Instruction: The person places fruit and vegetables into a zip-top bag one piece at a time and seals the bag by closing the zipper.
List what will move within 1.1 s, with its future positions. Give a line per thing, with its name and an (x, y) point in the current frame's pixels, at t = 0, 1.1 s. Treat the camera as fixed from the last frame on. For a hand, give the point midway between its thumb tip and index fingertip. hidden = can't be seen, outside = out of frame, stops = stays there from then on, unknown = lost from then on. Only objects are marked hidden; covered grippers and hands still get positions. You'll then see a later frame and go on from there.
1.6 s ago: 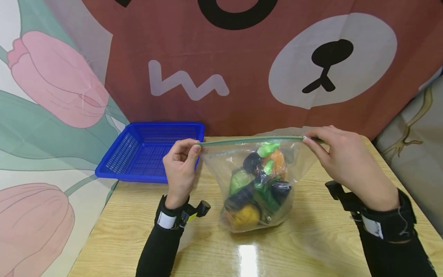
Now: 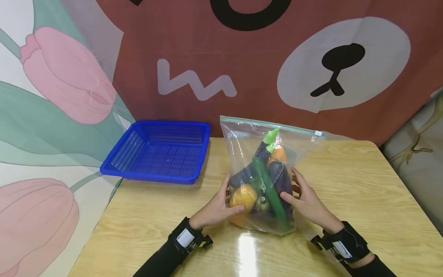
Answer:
clear zip-top bag of fruit and vegetables: (263, 178) (259, 192)
left hand: (239, 189) (232, 180)
right hand: (289, 179) (301, 169)

